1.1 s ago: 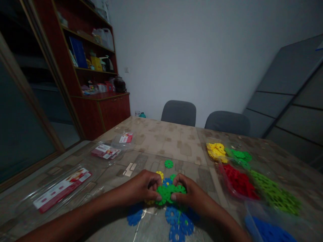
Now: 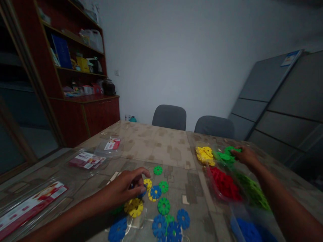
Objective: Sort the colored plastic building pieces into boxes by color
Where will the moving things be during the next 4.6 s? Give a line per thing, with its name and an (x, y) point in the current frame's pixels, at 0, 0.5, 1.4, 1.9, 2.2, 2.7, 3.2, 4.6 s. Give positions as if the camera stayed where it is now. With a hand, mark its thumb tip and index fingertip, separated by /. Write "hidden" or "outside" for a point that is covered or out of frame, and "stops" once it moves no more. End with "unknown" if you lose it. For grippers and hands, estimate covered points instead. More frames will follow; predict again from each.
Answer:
blue snowflake disc: (118, 230) (118, 230) (118, 230) (117, 235) (118, 240) (148, 236) (153, 236) (151, 224)
blue snowflake disc: (183, 218) (183, 218) (185, 216) (188, 210) (189, 209) (174, 230) outside hidden
blue snowflake disc: (173, 233) (173, 233) (173, 233) (173, 233) (173, 233) (173, 233) outside hidden
blue snowflake disc: (159, 226) (159, 226) (159, 226) (159, 226) (159, 226) (159, 226) (156, 237) (152, 226)
left hand: (147, 190)/(150, 181) (122, 188)/(127, 182) (113, 227)/(123, 223) (103, 238)/(124, 225) (108, 238)/(123, 234) outside/(159, 231) outside/(161, 232) (141, 230)/(147, 224)

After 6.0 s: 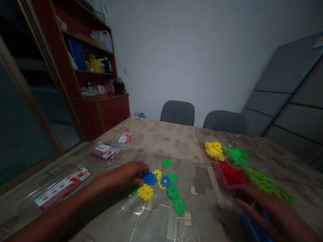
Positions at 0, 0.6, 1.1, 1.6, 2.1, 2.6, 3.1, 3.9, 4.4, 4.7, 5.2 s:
green snowflake disc: (133, 190) (133, 186) (135, 184) (149, 167) (166, 163) (164, 162) (167, 173) (215, 164) hidden hidden hidden
green snowflake disc: (173, 192) (173, 192) (176, 184) (174, 175) (173, 175) (178, 186) (179, 208) (215, 165) hidden hidden hidden
green snowflake disc: (173, 177) (173, 177) (173, 177) (173, 177) (172, 176) (178, 186) (179, 208) (215, 165) hidden hidden hidden
green snowflake disc: (167, 163) (167, 163) (167, 163) (167, 163) (165, 165) (164, 164) (166, 173) (215, 165) hidden hidden hidden
green snowflake disc: (179, 206) (179, 206) (179, 206) (179, 206) (179, 206) (179, 206) (178, 211) (215, 165) hidden hidden hidden
blue snowflake disc: (148, 177) (148, 177) (148, 177) (148, 177) (148, 177) (148, 177) (148, 177) (148, 177) (148, 177) (150, 178) (146, 172)
left hand: (139, 184)/(147, 177) (126, 197)/(135, 184) (131, 185)/(137, 183) (146, 168)/(150, 164) (168, 163)/(168, 160) (163, 164)/(163, 160) (165, 177)/(161, 171) (166, 182)/(166, 178) (154, 170)/(156, 168) (146, 180)/(150, 173) (144, 179)/(147, 176)
right hand: (236, 203)/(228, 194) (183, 210)/(180, 200) (178, 189)/(177, 191) (176, 183)/(175, 174) (174, 180)/(172, 173) (184, 191)/(177, 181) (187, 221)/(182, 203) (215, 171)/(214, 165) (247, 147)/(249, 149) (210, 171)/(204, 166) (176, 202)/(173, 192)

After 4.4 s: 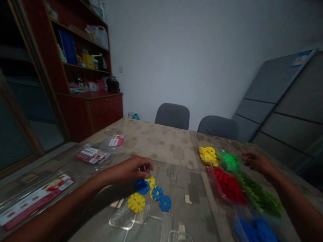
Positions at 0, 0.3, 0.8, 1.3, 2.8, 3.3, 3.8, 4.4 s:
blue snowflake disc: (141, 186) (142, 186) (138, 179) (145, 184) hidden hidden hidden hidden
blue snowflake disc: (165, 203) (165, 203) (167, 204) (159, 198) hidden hidden hidden hidden
large yellow snowflake disc: (136, 202) (136, 202) (136, 202) (136, 202) (136, 202) (138, 203) (140, 192) (151, 185)
small yellow snowflake disc: (153, 194) (153, 194) (153, 194) (153, 194) (153, 194) (155, 192) (159, 201) (153, 187)
left hand: (148, 178)/(150, 175) (138, 189)/(143, 180) (136, 187)/(140, 183) (141, 194)/(146, 181) (140, 186)/(144, 181) (125, 213)/(135, 194) (133, 194)/(138, 187) (137, 193)/(143, 180)
right hand: (241, 155)/(243, 156) (206, 179)/(200, 174) (170, 213)/(167, 202) (161, 203)/(159, 192) (268, 215)/(264, 211) (160, 202)/(158, 194) (159, 200)/(158, 191) (154, 188)/(154, 179)

